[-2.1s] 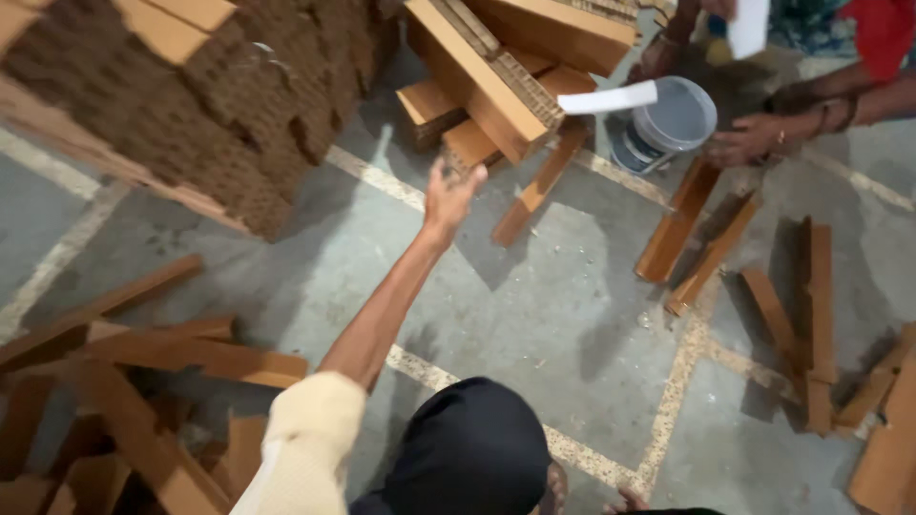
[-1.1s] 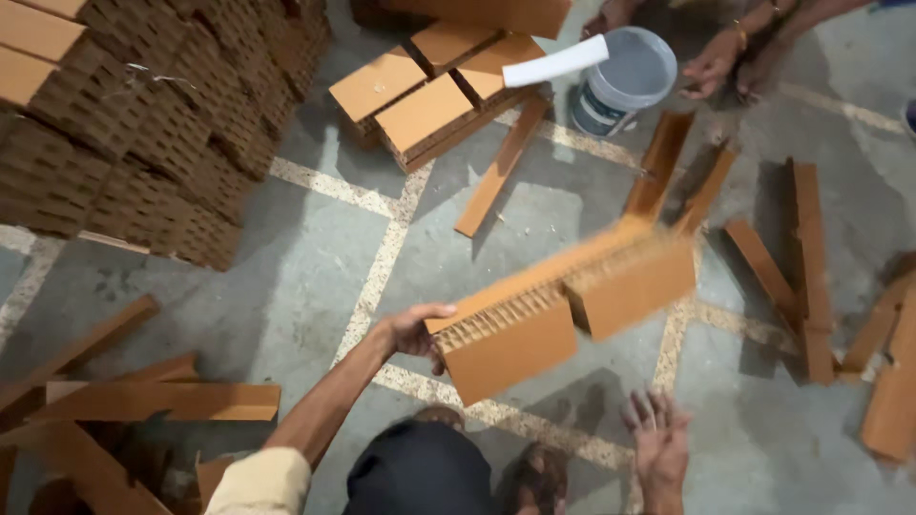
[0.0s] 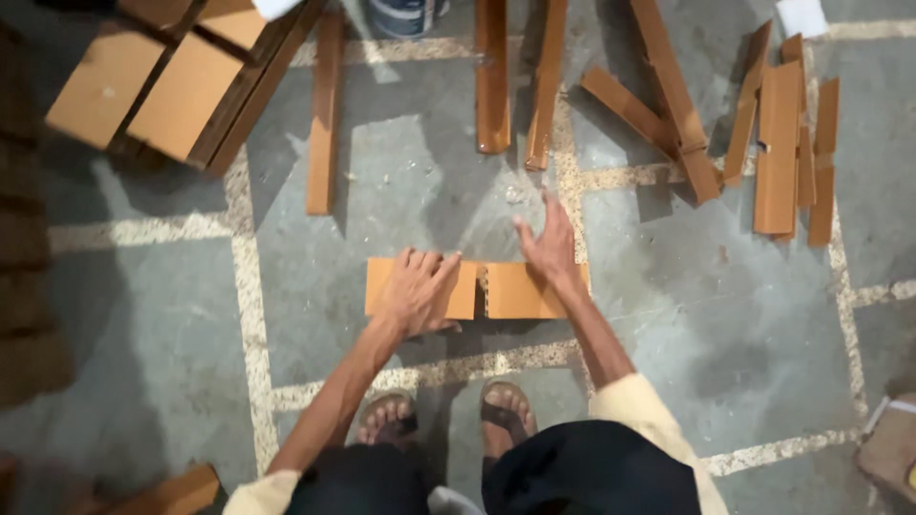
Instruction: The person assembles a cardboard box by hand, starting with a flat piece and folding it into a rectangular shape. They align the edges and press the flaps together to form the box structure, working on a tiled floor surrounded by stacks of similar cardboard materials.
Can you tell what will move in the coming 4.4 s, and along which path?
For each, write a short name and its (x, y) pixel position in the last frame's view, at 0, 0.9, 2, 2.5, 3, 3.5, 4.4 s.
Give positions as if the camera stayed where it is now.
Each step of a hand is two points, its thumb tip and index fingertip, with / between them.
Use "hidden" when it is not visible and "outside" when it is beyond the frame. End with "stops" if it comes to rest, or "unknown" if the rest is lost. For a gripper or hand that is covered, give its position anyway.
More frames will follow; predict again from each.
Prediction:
notched brown cardboard angle strip: (547, 80) (547, 83) (599, 12) outside outside (540, 5) (540, 5)
left hand: (456, 332)/(456, 250) (446, 317)/(453, 247) (448, 319)/(448, 250) (458, 302)/(452, 229) (455, 299)/(450, 231) (456, 298)/(449, 229) (449, 300)/(451, 228)
right hand: (517, 219)/(547, 191) (519, 146)/(544, 155) outside outside outside outside (509, 114)/(511, 113)

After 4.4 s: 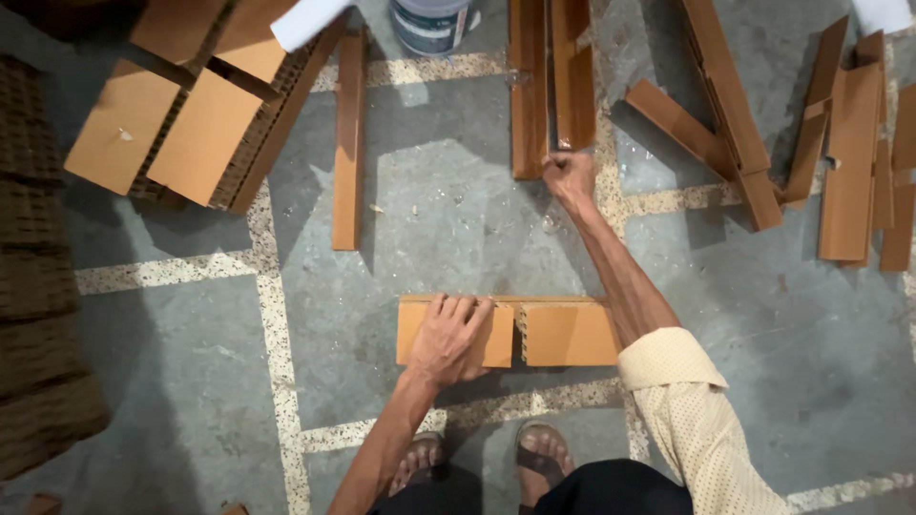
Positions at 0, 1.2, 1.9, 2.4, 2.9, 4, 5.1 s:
notched brown cardboard angle strip: (530, 83) (539, 191) outside (704, 4) (843, 86) (674, 266) (601, 248)
left hand: (485, 374)/(487, 299) (595, 393)/(614, 336) (808, 389)/(783, 340) (799, 430)/(811, 407) (808, 472)/(842, 396) outside outside/(802, 464)
right hand: (547, 159)/(549, 156) (649, 437)/(631, 365) (756, 443)/(785, 420) outside (822, 440)/(857, 454) outside (668, 483)/(700, 471)

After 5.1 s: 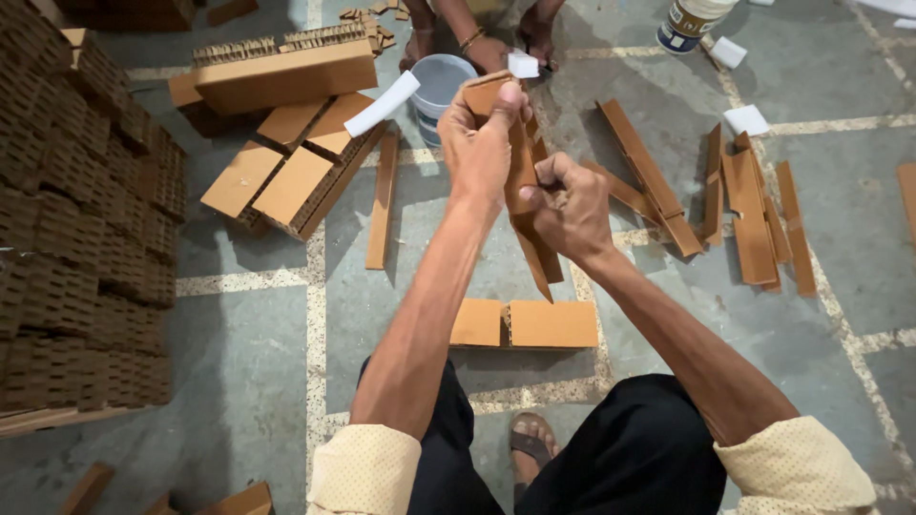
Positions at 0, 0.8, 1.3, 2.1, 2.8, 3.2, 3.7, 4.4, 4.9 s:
notched brown cardboard angle strip: (515, 172) (507, 166) (470, 154) (543, 122) (476, 104) (473, 107) (511, 114) (501, 234) (509, 275)
left hand: (513, 82)/(515, 86) (493, 80)/(496, 86) (411, 57)/(417, 61) (566, 165)/(575, 155) (500, 108)/(510, 110) (497, 110)/(506, 109) (526, 140)/(538, 119) (387, 200)/(409, 196) (428, 266)/(429, 256)
right hand: (525, 188)/(536, 179) (512, 200)/(519, 184) (517, 250)/(534, 176) (567, 182)/(572, 174) (543, 211)/(542, 193) (548, 219)/(551, 200) (608, 189)/(559, 198) (609, 249)/(604, 234) (597, 279)/(592, 264)

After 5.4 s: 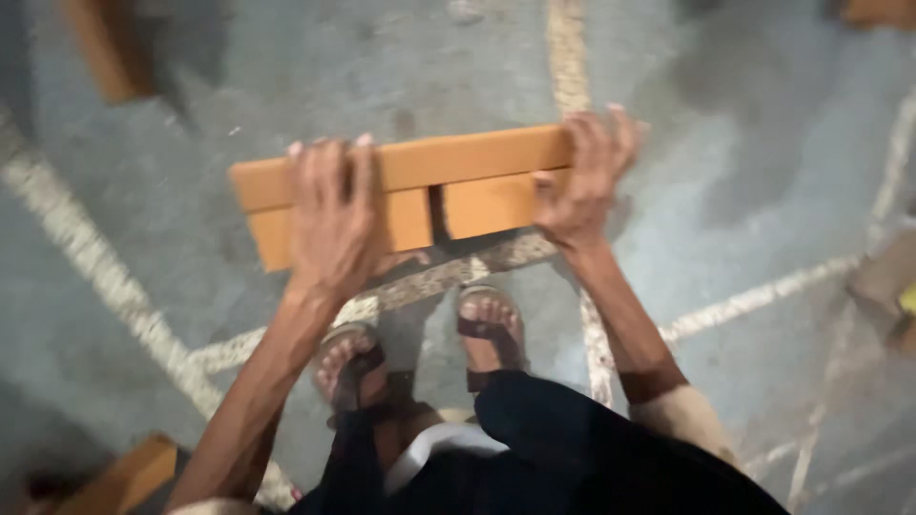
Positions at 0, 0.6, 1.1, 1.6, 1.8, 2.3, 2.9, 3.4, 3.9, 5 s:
notched brown cardboard angle strip: (429, 160) (424, 172) (427, 178) (440, 189) (445, 196) (445, 197) (450, 195) (444, 193) (438, 195) (430, 187)
left hand: (423, 261)/(363, 146) (419, 248)/(366, 158) (417, 239)/(374, 162) (404, 232)/(384, 173) (388, 219)/(391, 175) (404, 228)/(395, 177) (390, 229)/(394, 183) (384, 224)/(386, 180) (394, 231)/(382, 179) (413, 238)/(376, 172)
right hand: (540, 174)/(571, 125) (457, 170)/(472, 146) (411, 180)/(422, 163) (466, 117)/(491, 150) (471, 128)/(492, 152) (397, 147)/(413, 162) (494, 125)/(508, 150) (533, 119)/(540, 145) (566, 104)/(547, 123) (424, 144)/(438, 152)

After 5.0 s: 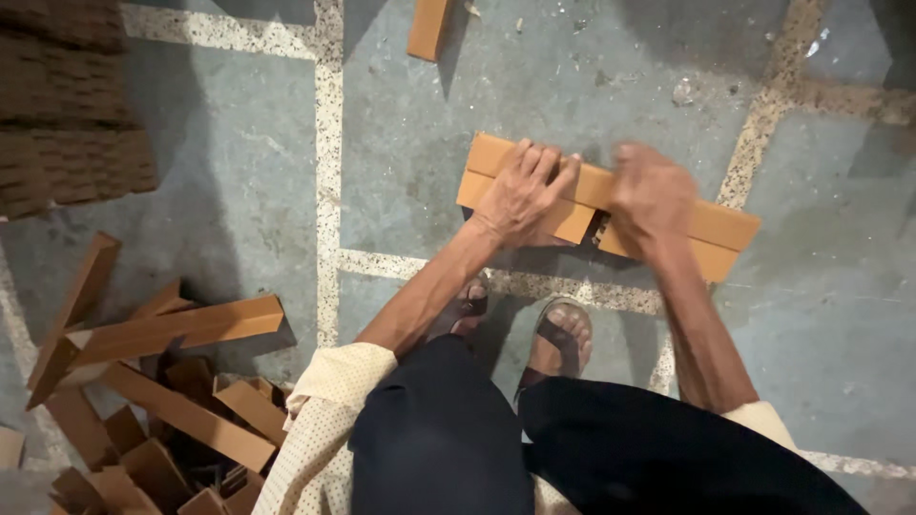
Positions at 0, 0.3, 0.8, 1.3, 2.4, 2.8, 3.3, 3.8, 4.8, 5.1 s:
notched brown cardboard angle strip: hidden hidden hidden hidden hidden hidden hidden (748, 118) (733, 42) (747, 46)
left hand: (560, 224)/(572, 155) (565, 229)/(572, 149) (682, 192)/(662, 132) (571, 117)/(526, 89) (484, 103)/(488, 118) (479, 104)/(484, 116) (481, 103)/(486, 120) (482, 99)/(487, 113) (476, 101)/(480, 117) (480, 102)/(479, 117)
right hand: (634, 151)/(627, 165) (710, 158)/(693, 169) (699, 164)/(686, 178) (706, 160)/(691, 176) (600, 150)/(622, 129) (665, 166)/(675, 148) (687, 169)/(720, 140) (590, 151)/(610, 118) (691, 158)/(741, 161) (694, 170)/(764, 154)

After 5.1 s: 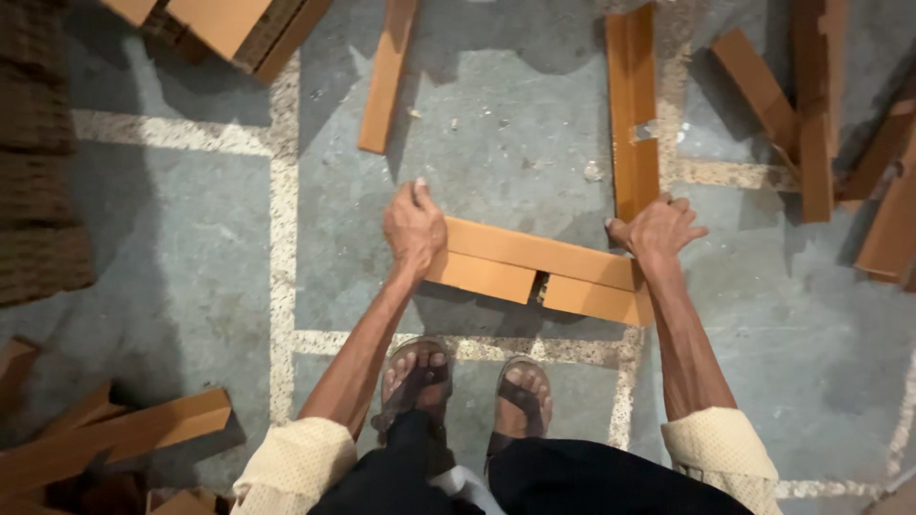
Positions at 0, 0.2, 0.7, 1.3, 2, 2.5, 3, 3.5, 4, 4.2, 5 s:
honeycomb cardboard block with a center gap: (538, 275) (538, 275) (538, 275) (538, 275) (586, 127) stops
notched brown cardboard angle strip: (542, 253) (542, 253) (542, 253) (542, 253) (588, 99) stops
notched brown cardboard angle strip: (634, 122) (646, 112) (515, 94) (484, 55) (426, 35) (481, 54) (502, 60) (518, 59) (545, 59) (533, 74) (535, 108)
left hand: (420, 182)/(421, 195) (420, 180)/(420, 192) (541, 171)/(536, 148) (512, 115)/(517, 99) (490, 139)/(477, 84) (529, 154)/(524, 120) (534, 137)/(526, 137) (545, 143)/(538, 139) (544, 186)/(535, 143) (515, 160)/(481, 60) (547, 170)/(547, 62)
right hand: (612, 222)/(665, 204) (642, 211)/(678, 197) (586, 199)/(593, 168) (536, 218)/(577, 138) (559, 184)/(601, 63) (523, 202)/(541, 158) (531, 193)/(534, 175) (535, 209)/(553, 167) (547, 147)/(555, 118) (541, 176)/(552, 149) (519, 181)/(558, 69)

